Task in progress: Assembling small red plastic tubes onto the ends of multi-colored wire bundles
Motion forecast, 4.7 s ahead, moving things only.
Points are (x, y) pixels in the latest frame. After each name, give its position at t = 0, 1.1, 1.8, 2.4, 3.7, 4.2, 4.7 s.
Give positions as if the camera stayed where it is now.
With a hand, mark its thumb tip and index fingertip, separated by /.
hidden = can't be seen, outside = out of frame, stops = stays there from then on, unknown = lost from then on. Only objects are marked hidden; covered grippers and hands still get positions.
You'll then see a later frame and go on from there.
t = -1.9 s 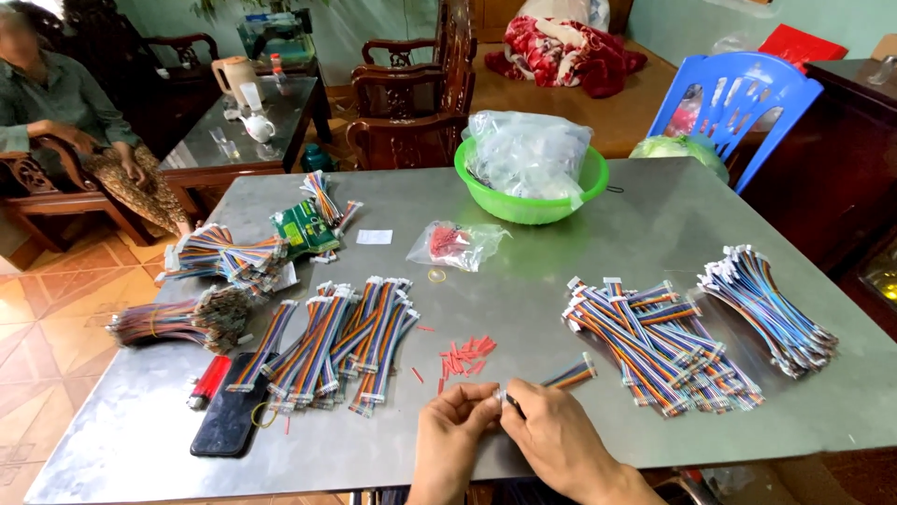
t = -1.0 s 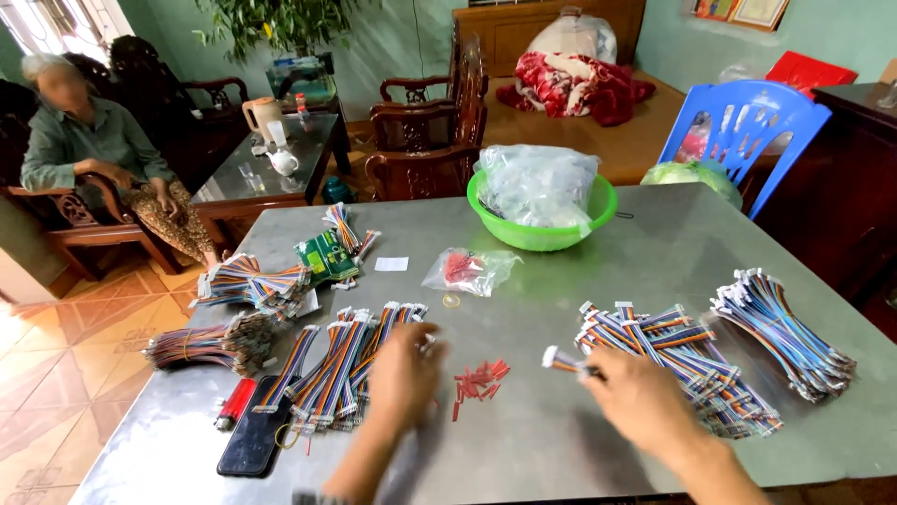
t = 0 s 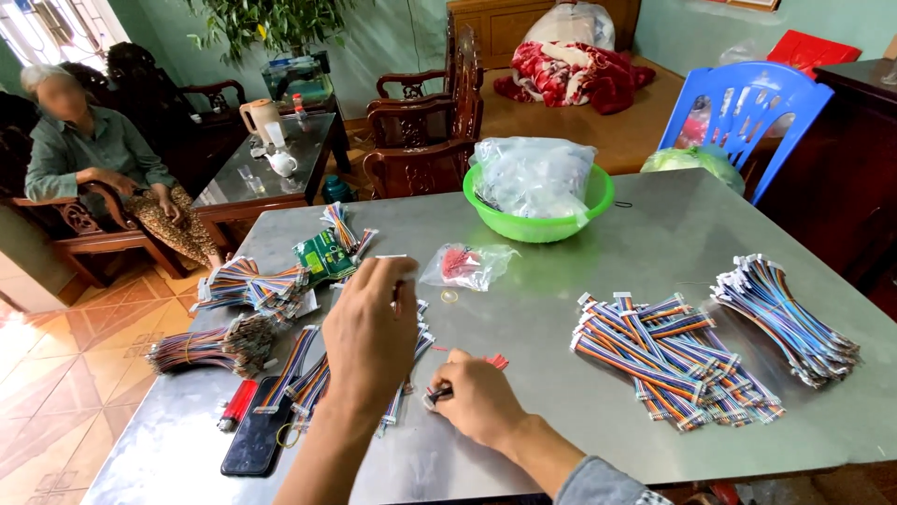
small black tool with white tip: (439, 396) (534, 434) (526, 424) (531, 419) (523, 420) (521, 424) (572, 392)
multi-colored ribbon cable: (398, 292) (556, 393) (544, 399) (540, 390) (544, 382) (543, 382) (527, 395)
left hand: (405, 281)/(412, 275) (495, 410)/(494, 393) (501, 411)/(507, 398) (502, 410)/(509, 398) (510, 419)/(512, 409) (504, 417)/(504, 404) (393, 440)/(388, 422)
right hand: (430, 408)/(436, 395) (523, 414)/(512, 391) (507, 428)/(491, 393) (509, 421)/(499, 394) (523, 421)/(537, 432) (514, 426)/(527, 434) (557, 403)/(558, 402)

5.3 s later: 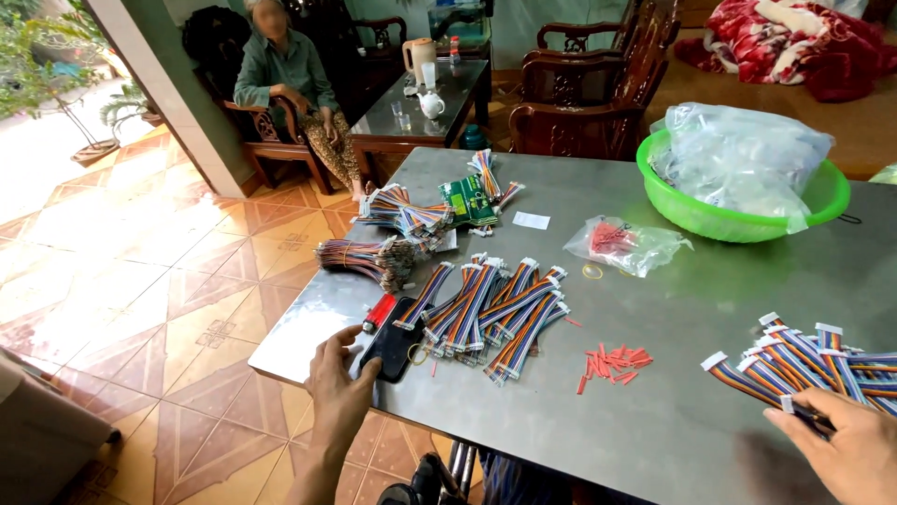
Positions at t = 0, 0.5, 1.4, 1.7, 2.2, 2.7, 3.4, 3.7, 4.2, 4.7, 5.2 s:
small black tool with white tip: (809, 417) (789, 409) (704, 422) (708, 419) (645, 378) (693, 406) (676, 447) (676, 442) (676, 443) (695, 425) (673, 426)
multi-colored ribbon cable: hidden hidden hidden (533, 298) (563, 248) (596, 264) (737, 419) (715, 425) (718, 431) (712, 422) (717, 418)
left hand: (376, 363)/(363, 329) (496, 367)/(461, 323) (568, 277)/(598, 262) (570, 282)/(555, 272) (562, 242)/(570, 242) (526, 250)/(533, 244) (627, 408)/(626, 392) (634, 414)/(638, 400) (638, 415)/(648, 408) (633, 409)/(633, 398) (635, 410)/(636, 399)
right hand: (774, 410)/(792, 413) (762, 409)/(779, 408) (681, 423)/(694, 418) (686, 419)/(700, 418) (630, 385)/(631, 375) (695, 405)/(678, 393) (663, 423)/(653, 397) (646, 431)/(646, 400) (647, 434)/(646, 406) (677, 423)/(670, 432) (665, 428)/(678, 446)

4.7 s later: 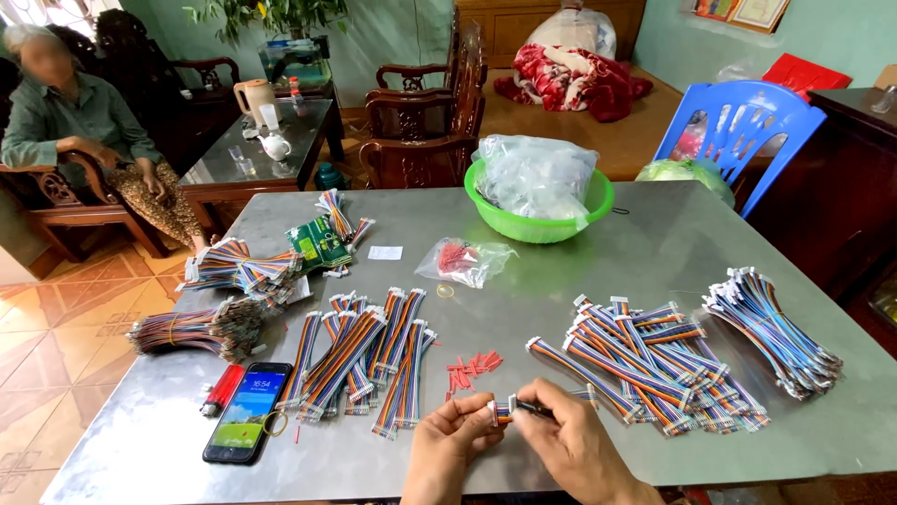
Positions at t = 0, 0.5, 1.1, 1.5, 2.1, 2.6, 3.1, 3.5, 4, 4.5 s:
small black tool with white tip: (533, 410) (521, 416) (514, 420) (513, 419) (583, 366) (511, 390) (537, 386) (509, 400) (538, 377) (524, 377)
multi-colored ribbon cable: (544, 403) (548, 397) (548, 392) (545, 384) (582, 362) (611, 390) stops
multi-colored ribbon cable: (404, 331) (404, 331) (404, 331) (404, 331) (404, 331) (401, 337) (398, 343) (416, 309) (435, 317) (473, 363)
left hand: (491, 410)/(492, 399) (491, 411)/(493, 400) (493, 414)/(493, 399) (496, 420)/(494, 406) (418, 397)/(418, 370) (424, 347)/(410, 333) (415, 355)/(415, 321) (402, 300)/(422, 297) (388, 363)/(382, 338) (423, 387)/(420, 373)
right hand: (519, 413)/(517, 422) (515, 420)/(528, 432) (512, 421)/(530, 436) (509, 418)/(529, 433) (566, 373)/(584, 375) (500, 397)/(494, 400) (522, 396)/(517, 395) (490, 414)/(496, 404) (522, 386)/(518, 383) (521, 382)/(516, 373)

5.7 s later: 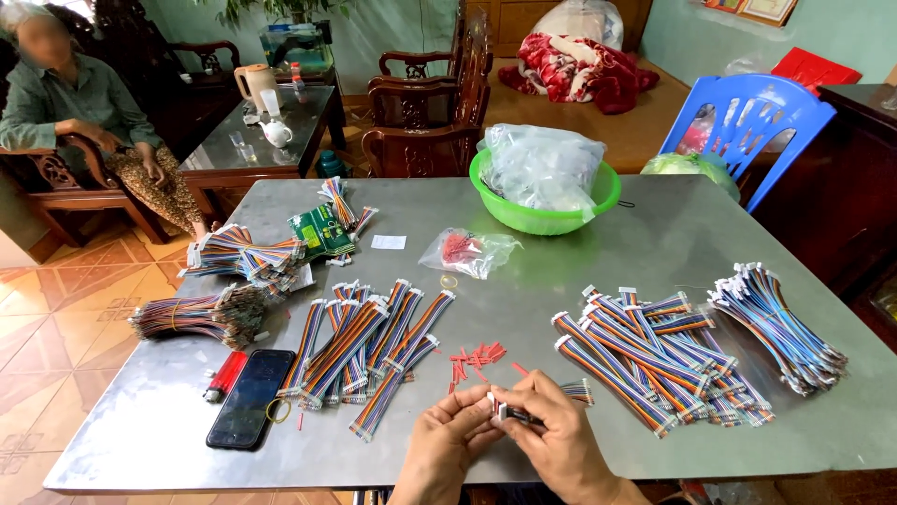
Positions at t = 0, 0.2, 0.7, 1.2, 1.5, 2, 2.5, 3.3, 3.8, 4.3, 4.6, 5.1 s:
small black tool with white tip: (520, 415) (510, 421) (514, 408) (519, 409) (511, 412) (505, 410) (634, 346) (535, 362) (525, 374) (534, 373) (540, 387) (557, 399)
multi-colored ribbon cable: (541, 398) (544, 397) (547, 387) (549, 389) (550, 386) (541, 381) (627, 351) hidden hidden hidden hidden hidden
multi-colored ribbon cable: (419, 328) (419, 328) (419, 328) (419, 328) (419, 328) (419, 328) (429, 322) (435, 265) (449, 296) (467, 337) (477, 343) (524, 363)
left hand: (489, 403)/(491, 390) (491, 403)/(496, 393) (497, 406)/(498, 397) (498, 407)/(498, 397) (499, 411)/(498, 400) (486, 402)/(485, 391) (435, 323)/(425, 311) (422, 270)/(443, 265) (383, 312)/(387, 298) (418, 367)/(416, 355) (431, 371)/(425, 356) (466, 388)/(466, 373)
right hand: (498, 418)/(490, 390) (505, 421)/(486, 384) (509, 409)/(527, 423) (512, 411)/(536, 426) (508, 414)/(523, 422) (499, 410)/(515, 421) (615, 361)/(626, 348) (529, 368)/(515, 367) (528, 378)/(525, 376) (535, 377)/(506, 363) (541, 392)/(520, 390) (517, 404)/(510, 393)

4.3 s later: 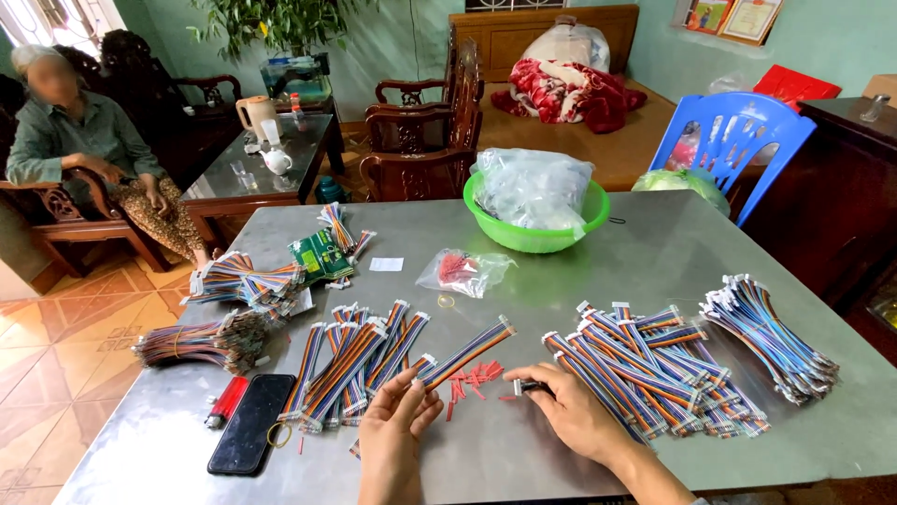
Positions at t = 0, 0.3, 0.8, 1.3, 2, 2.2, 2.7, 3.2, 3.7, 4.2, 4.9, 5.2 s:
small black tool with white tip: (531, 387) (537, 401) (552, 411) (520, 430) (528, 419) (516, 426) (507, 426) (548, 402) (531, 391) (541, 397) (520, 427) (520, 423)
multi-colored ribbon cable: (464, 353) (474, 359) (521, 378) (555, 404) (544, 408) (548, 408) (540, 399) (530, 404) hidden hidden hidden hidden
multi-colored ribbon cable: (402, 379) (402, 379) (402, 379) (402, 379) (402, 379) (402, 379) (402, 379) (402, 379) (422, 369) (468, 355) (550, 401) (535, 401)
left hand: (416, 385)/(414, 373) (429, 388)/(423, 374) (464, 404)/(465, 390) (487, 420)/(488, 407) (488, 417)/(489, 407) (496, 425)/(497, 416) (489, 421)/(488, 409) (474, 394)/(478, 378) (434, 367)/(428, 350) (403, 339)/(427, 310) (485, 411)/(485, 400) (491, 414)/(498, 404)
right hand: (533, 392)/(504, 379) (538, 407)/(518, 405) (514, 418)/(506, 407) (505, 432)/(492, 410) (516, 420)/(524, 436) (512, 428)/(533, 440) (503, 428)/(517, 438) (529, 416)/(542, 412) (516, 404)/(514, 384) (542, 404)/(526, 394) (514, 428)/(499, 400) (499, 424)/(489, 401)

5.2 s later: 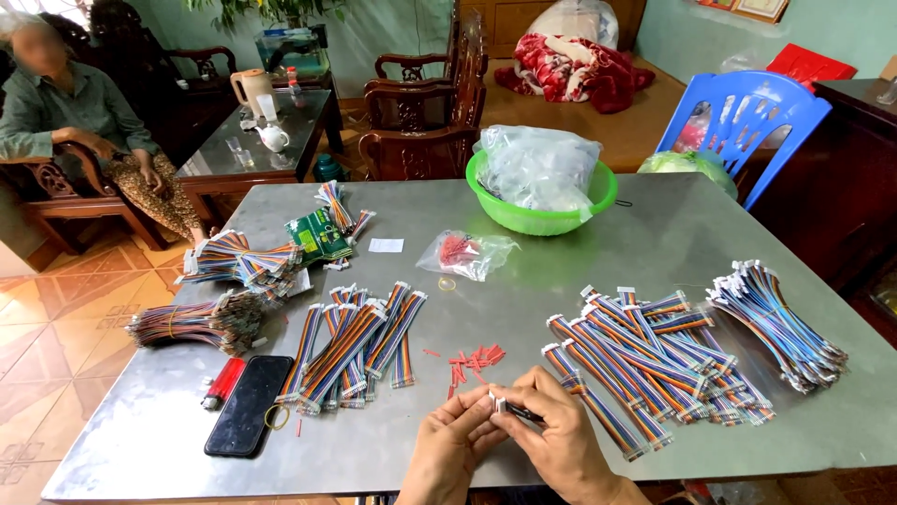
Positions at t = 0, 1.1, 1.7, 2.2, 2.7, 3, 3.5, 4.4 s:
small black tool with white tip: (520, 411) (509, 406) (501, 405) (539, 380) (570, 366) (491, 378) (543, 393) (524, 410)
multi-colored ribbon cable: (540, 394) (523, 383) (531, 377) (527, 380) hidden hidden hidden hidden
multi-colored ribbon cable: (395, 332) (395, 332) (395, 332) (395, 332) (408, 322) (431, 300) (440, 304) (551, 392)
left hand: (490, 401)/(498, 391) (474, 395)/(476, 385) (483, 406)/(483, 395) (487, 367)/(486, 353) (424, 310)/(425, 299) (429, 303)/(446, 289) (383, 275)/(396, 266) (488, 403)/(490, 388)
right hand: (499, 412)/(489, 389) (498, 407)/(520, 424) (499, 407)/(517, 418) (523, 386)/(551, 397) (555, 380)/(559, 370) (481, 386)/(489, 381) (541, 394)/(523, 389) (502, 416)/(494, 390)

